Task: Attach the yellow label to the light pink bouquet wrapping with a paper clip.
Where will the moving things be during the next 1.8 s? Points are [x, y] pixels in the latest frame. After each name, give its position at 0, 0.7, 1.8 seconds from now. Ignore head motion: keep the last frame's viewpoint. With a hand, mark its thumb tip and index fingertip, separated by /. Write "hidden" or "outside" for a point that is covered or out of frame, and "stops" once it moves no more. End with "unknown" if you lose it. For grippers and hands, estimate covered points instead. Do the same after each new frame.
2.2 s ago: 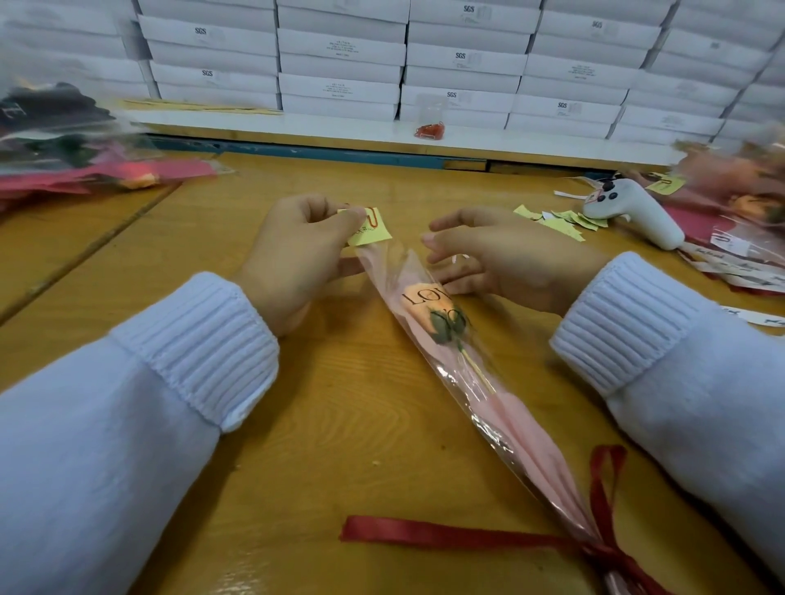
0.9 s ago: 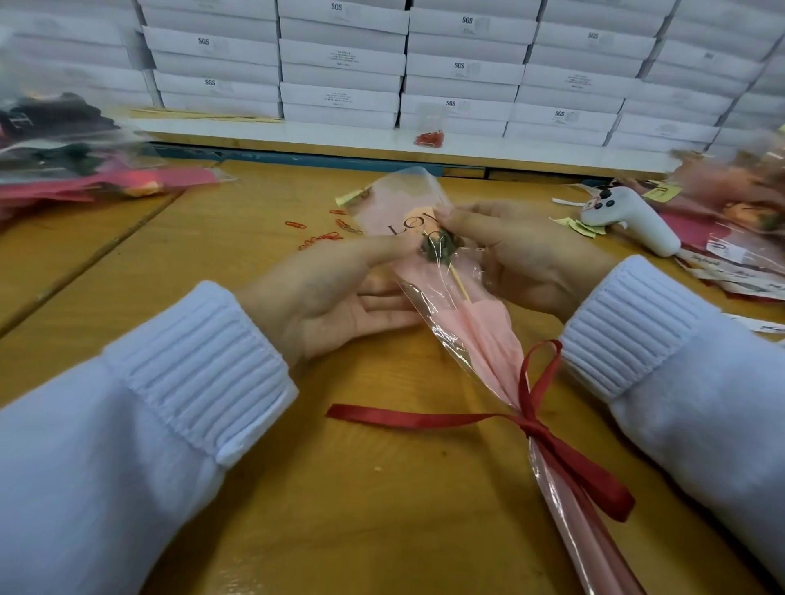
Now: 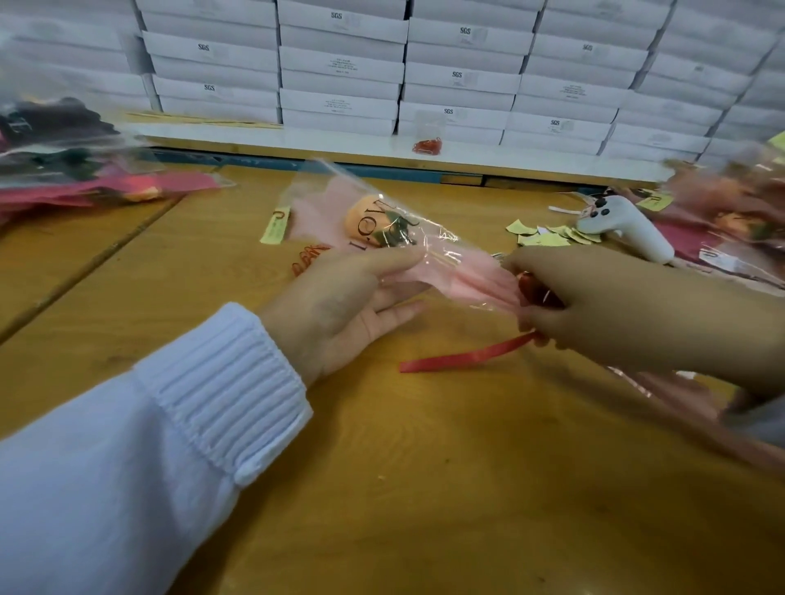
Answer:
yellow label with red paper clip: [276, 226] hidden [772, 170]

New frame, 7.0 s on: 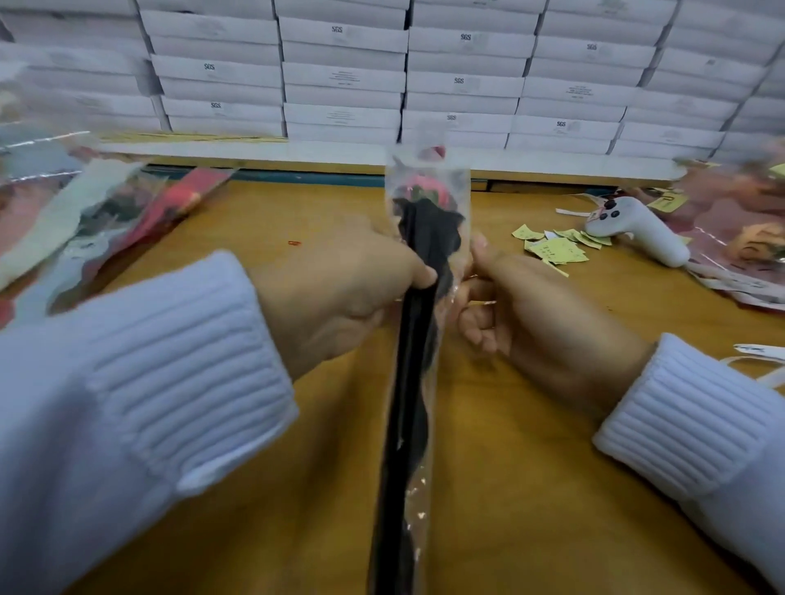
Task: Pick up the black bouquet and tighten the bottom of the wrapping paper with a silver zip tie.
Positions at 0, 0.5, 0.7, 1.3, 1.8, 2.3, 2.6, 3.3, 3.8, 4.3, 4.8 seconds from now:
black wrapped rose bouquet: [417, 343] [478, 344] [461, 349] [457, 354] [478, 356] [459, 359] [465, 353] [462, 333] [457, 338] [431, 327] [442, 331]
left hand: [442, 277]/[438, 257] [456, 298]/[467, 306] [451, 313]/[451, 306] [455, 312]/[451, 295] [459, 309]/[470, 332] [453, 310]/[462, 329] [455, 307]/[476, 314] [452, 292]/[471, 314] [457, 297]/[485, 312] [428, 289]/[444, 297] [434, 300]/[451, 303]
right hand: [460, 239]/[447, 284] [463, 291]/[457, 288] [460, 299]/[449, 295] [456, 319]/[449, 319] [458, 324]/[469, 332] [445, 325]/[455, 340] [456, 318]/[467, 338] [450, 297]/[444, 302] [447, 300]/[447, 302] [487, 265]/[475, 263] [470, 291]/[467, 292]

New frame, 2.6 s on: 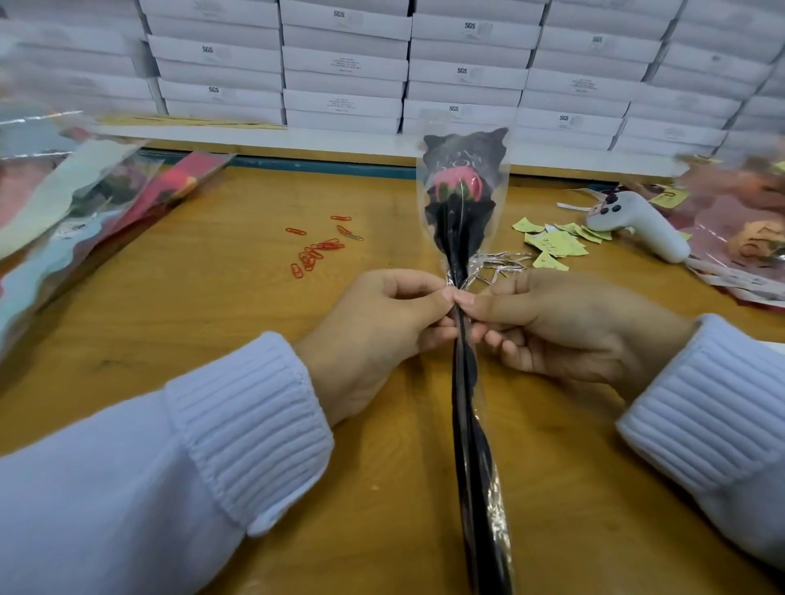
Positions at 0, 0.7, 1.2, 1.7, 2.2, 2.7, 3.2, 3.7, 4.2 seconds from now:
black wrapped rose bouquet: [464, 341] [461, 321] [456, 326] [430, 315] [441, 319] [446, 318] [437, 318] [450, 323] [454, 325]
silver twist tie: hidden hidden hidden hidden hidden [510, 258] [505, 223] [432, 285] [448, 287]
left hand: [454, 295]/[476, 302] [452, 280]/[470, 303] [457, 285]/[485, 301] [427, 277]/[444, 284] [433, 288]/[450, 290] [438, 292]/[453, 291] [432, 288]/[451, 288] [450, 290]/[477, 296] [439, 269]/[473, 288]
right hand: [455, 305]/[467, 325] [450, 285]/[443, 290] [446, 287]/[446, 290] [488, 255]/[475, 253] [469, 281]/[467, 282] [478, 254]/[477, 256] [466, 230]/[471, 231] [433, 263]/[460, 261] [429, 255]/[460, 280]

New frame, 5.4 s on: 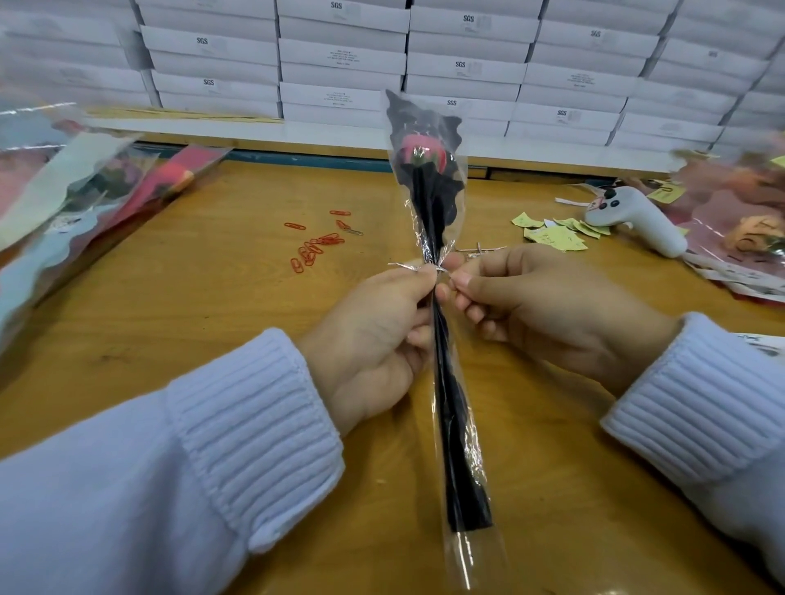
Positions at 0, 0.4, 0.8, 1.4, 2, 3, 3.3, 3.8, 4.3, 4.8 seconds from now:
black wrapped rose bouquet: [439, 313] [447, 312] [461, 315] [471, 316] [464, 316] [514, 319] [486, 321] [472, 320] [460, 324] [455, 324]
silver twist tie: [423, 267] [440, 263] [445, 277] [461, 284] [454, 284] [468, 271] [458, 276] stops
left hand: [440, 268]/[464, 263] [452, 264]/[474, 264] [458, 278]/[481, 290] [459, 286]/[473, 293] [455, 276]/[466, 283] [451, 283]/[438, 262] [446, 287]/[463, 274] [472, 285]/[474, 289] [476, 274]/[469, 301] [456, 268]/[467, 283]
right hand: [444, 285]/[439, 297] [448, 288]/[442, 290] [458, 269]/[457, 278] [458, 269]/[467, 274] [454, 269]/[448, 276] [467, 256]/[460, 253] [465, 266]/[445, 267] [459, 269]/[440, 268] [443, 273]/[435, 271] [449, 259]/[446, 261]

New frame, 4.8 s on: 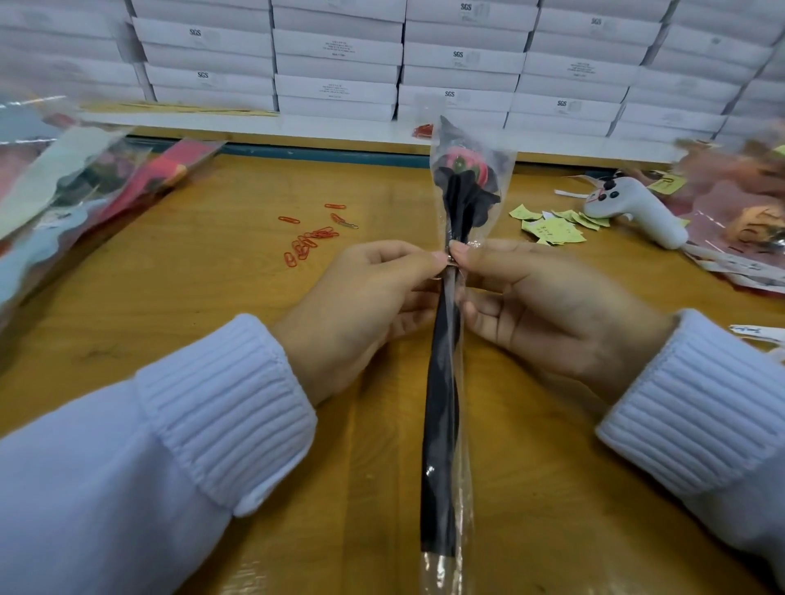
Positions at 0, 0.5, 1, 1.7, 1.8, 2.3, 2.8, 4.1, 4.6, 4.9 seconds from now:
black wrapped rose bouquet: [448, 317] [457, 311] [483, 309] [483, 317] [483, 317] [492, 318] [486, 311] [544, 318] [480, 310] [489, 311]
silver twist tie: [450, 264] [453, 259] [454, 262] [457, 266] [457, 267] [454, 261] [459, 259] hidden [452, 274] [469, 268]
left hand: [449, 260]/[460, 275] [444, 264]/[458, 269] [451, 269]/[459, 265] [458, 271]/[467, 297] [457, 276]/[468, 299] [452, 258]/[451, 272] [433, 225]/[426, 279] [462, 234]/[448, 259] [465, 254]/[460, 293] [475, 279]/[476, 296]
right hand: [442, 251]/[439, 253] [457, 244]/[442, 248] [456, 252]/[441, 256] [452, 252]/[442, 268] [451, 253]/[443, 269] [451, 263]/[444, 258] [460, 243]/[454, 248] [462, 249]/[457, 250] [460, 261]/[440, 267] [465, 256]/[450, 269]

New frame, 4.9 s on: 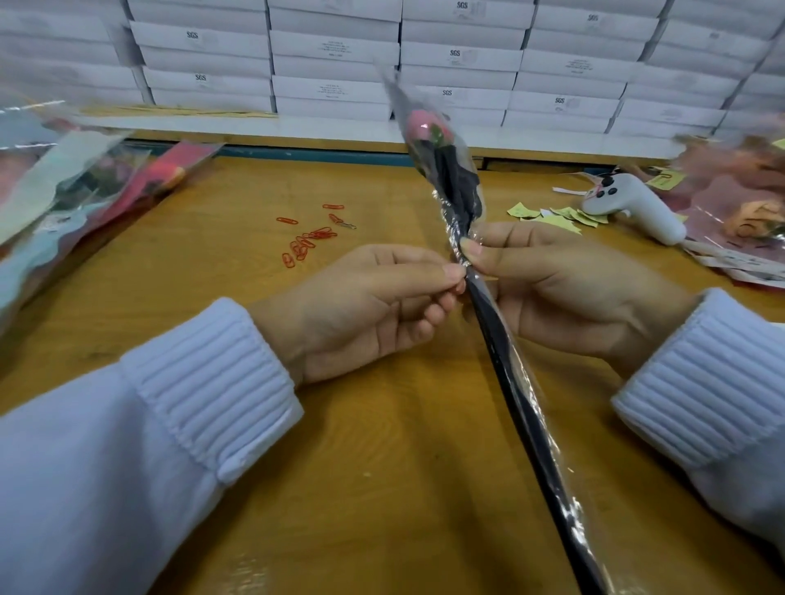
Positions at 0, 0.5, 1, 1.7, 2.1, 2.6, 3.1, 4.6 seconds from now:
black wrapped rose bouquet: [485, 309] [480, 317] [465, 308] [456, 313] [452, 321] [450, 332] hidden hidden
silver twist tie: [464, 266] [464, 265] [457, 277] [449, 283] [448, 283] [447, 282] hidden hidden
left hand: [470, 278]/[472, 294] [456, 277]/[463, 293] [460, 307]/[488, 318] [469, 299]/[486, 315] [464, 290]/[471, 280] [460, 301]/[470, 306] unknown
right hand: [460, 254]/[445, 268] [462, 254]/[453, 260] [444, 263]/[450, 277] [436, 265]/[439, 278] [435, 274]/[447, 291] [550, 261]/[528, 271] unknown

